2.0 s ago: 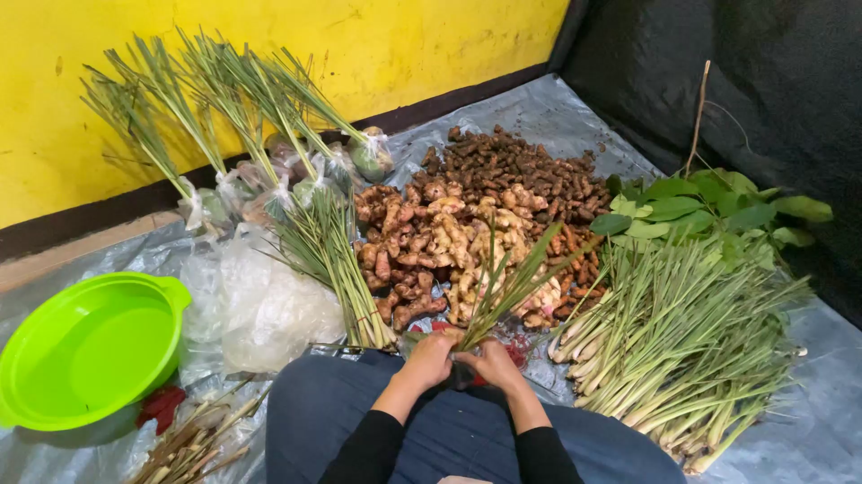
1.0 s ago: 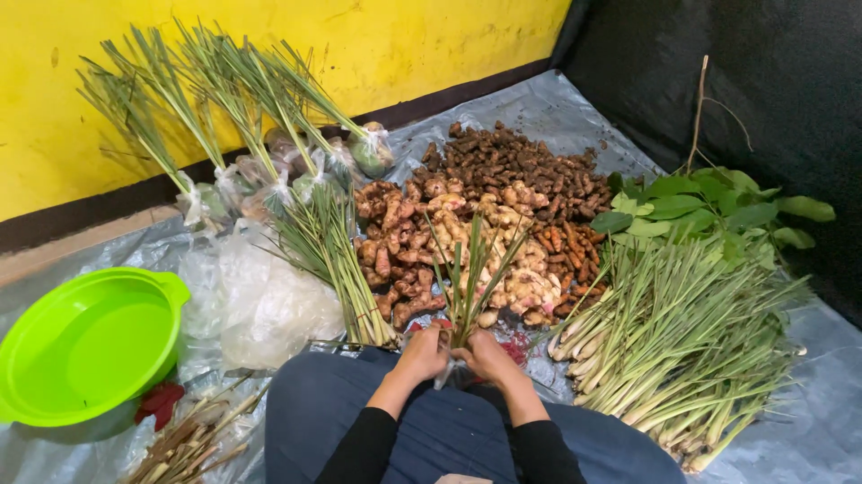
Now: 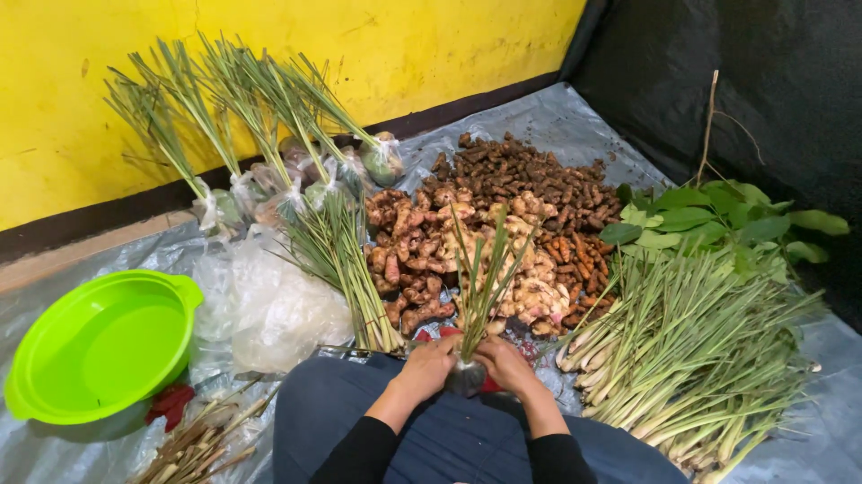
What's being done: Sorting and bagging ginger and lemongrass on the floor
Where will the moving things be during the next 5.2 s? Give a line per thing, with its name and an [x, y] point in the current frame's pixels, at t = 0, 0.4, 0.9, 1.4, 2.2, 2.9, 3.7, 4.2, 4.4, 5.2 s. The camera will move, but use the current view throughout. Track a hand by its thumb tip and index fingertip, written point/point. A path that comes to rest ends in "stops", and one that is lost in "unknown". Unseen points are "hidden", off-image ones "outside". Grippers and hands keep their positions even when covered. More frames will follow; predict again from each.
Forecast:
plastic spice bag with lemongrass stalks: [466, 366] [468, 364] [468, 363] [455, 361] [467, 337] [444, 255] [393, 165] [375, 167] [371, 168] [366, 175]
left hand: [446, 363]/[461, 351] [448, 377]/[453, 379] [458, 369]/[451, 372] [433, 349]/[418, 323] [463, 338]/[467, 342] [398, 286]/[396, 274] [374, 241]/[371, 236] [379, 250]/[375, 242] [379, 246]/[376, 240] [386, 254]/[379, 247]
right hand: [472, 354]/[468, 353] [481, 343]/[485, 349] [484, 335]/[485, 343] [450, 371]/[459, 337] [449, 359]/[461, 339] [430, 249]/[440, 240] [378, 149]/[414, 154] [361, 168]/[376, 158] [354, 171]/[373, 154] [379, 194]/[376, 181]

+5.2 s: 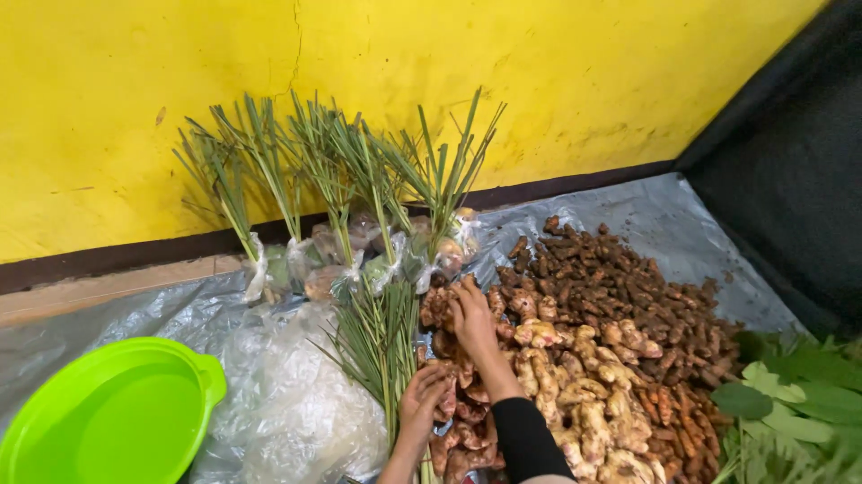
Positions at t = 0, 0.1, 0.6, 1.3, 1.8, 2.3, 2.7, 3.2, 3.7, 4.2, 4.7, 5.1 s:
clear plastic bag: hidden hidden hidden hidden [332, 454] outside outside outside outside outside outside outside
left hand: [446, 383]/[439, 366] [444, 385]/[440, 371] [430, 420]/[437, 425] [378, 447]/[360, 413] [396, 474]/[394, 477] outside outside outside outside outside outside outside
right hand: [453, 301]/[452, 284] [470, 324]/[468, 320] outside outside outside outside outside outside outside outside outside outside

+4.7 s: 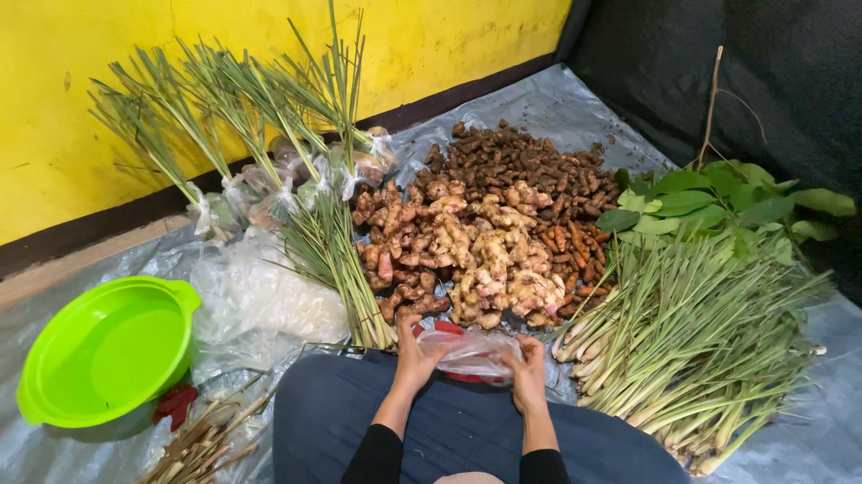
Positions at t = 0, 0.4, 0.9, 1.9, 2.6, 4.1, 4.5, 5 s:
left hand: [450, 344]/[421, 318] [447, 340]/[438, 333] [442, 346]/[447, 347] [441, 353]/[443, 338] [444, 352]/[434, 332] [439, 351]/[440, 318] stops
right hand: [502, 354]/[522, 343] [503, 351]/[503, 347] [489, 355]/[491, 339] [436, 318]/[436, 311] [412, 290]/[411, 283] [464, 336]/[469, 339] [476, 343]/[480, 323] [492, 326]/[497, 326]

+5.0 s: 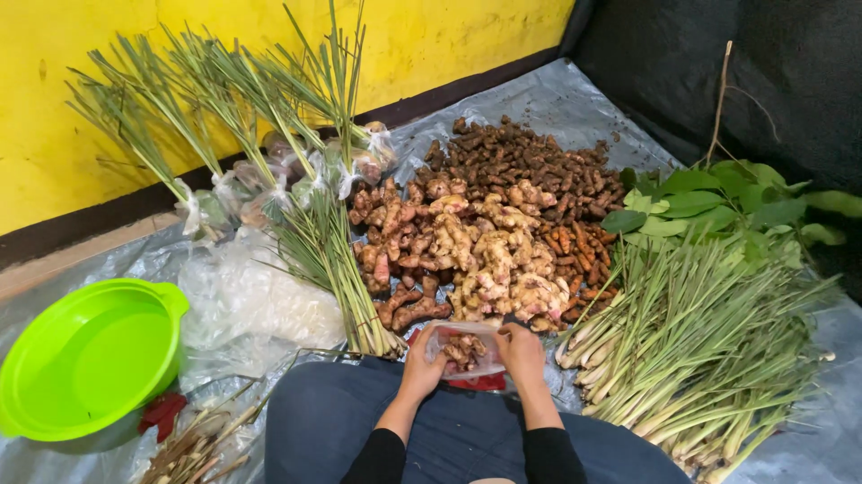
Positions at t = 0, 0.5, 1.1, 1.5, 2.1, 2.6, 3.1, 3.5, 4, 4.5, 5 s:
pale yellow ginger piece: hidden hidden [503, 314] [458, 349] [466, 359] [460, 361] stops
right hand: [493, 334]/[499, 333] [486, 271]/[513, 272] [484, 311]/[486, 316] [466, 363]/[473, 360] [477, 368]/[475, 352] [467, 350]/[478, 342] [464, 343]/[475, 341] [454, 341]/[466, 338] [452, 335]/[457, 324] [443, 366]/[471, 320] [456, 362]/[473, 325]

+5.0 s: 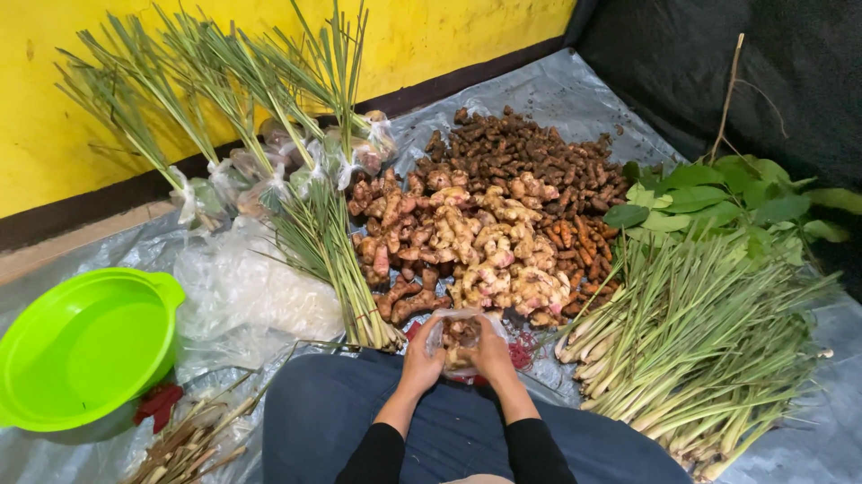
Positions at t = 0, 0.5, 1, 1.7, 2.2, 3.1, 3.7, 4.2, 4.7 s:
clear plastic bag: [461, 340] [463, 341] [463, 341] [472, 338] stops
pale yellow ginger piece: [458, 355] [462, 353] [464, 354] [473, 353] stops
right hand: [455, 355]/[473, 318] [477, 345]/[477, 333] [476, 350]/[476, 331] [491, 349]/[494, 311] [557, 317]/[557, 315] [578, 301]/[582, 294] [583, 292]/[595, 285] [588, 296]/[584, 284] [593, 296]/[580, 274]

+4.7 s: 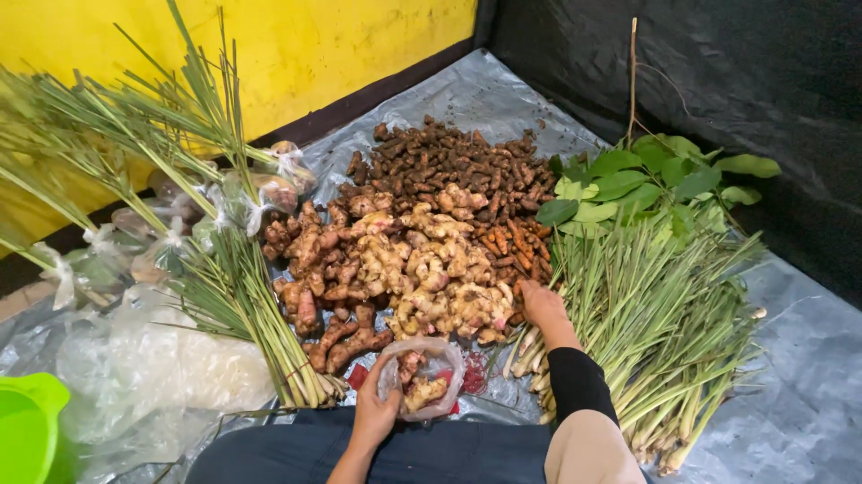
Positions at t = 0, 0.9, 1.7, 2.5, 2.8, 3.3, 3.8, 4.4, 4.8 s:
pale yellow ginger piece: [424, 391] [423, 395] [410, 407] [411, 408] [412, 407] hidden hidden hidden hidden
orange turmeric pieces: hidden [522, 300] [424, 384] [418, 388] [420, 388] [433, 387] [428, 374] stops
sprig of green leaves: hidden hidden hidden hidden hidden [571, 249] [571, 249] [572, 239] [567, 214]
left hand: [392, 391]/[391, 354] [391, 396]/[389, 356] [389, 399]/[386, 361] [390, 398]/[385, 363] [389, 399]/[387, 363] [424, 379]/[424, 365] [464, 373]/[469, 366] stops
right hand: [537, 301]/[522, 279] [523, 304]/[524, 302] [417, 390]/[413, 370] [433, 379]/[429, 363] [430, 377]/[429, 372] [525, 315]/[519, 310] [540, 274]/[541, 265] [558, 260]/[565, 247] [554, 250]/[565, 233]

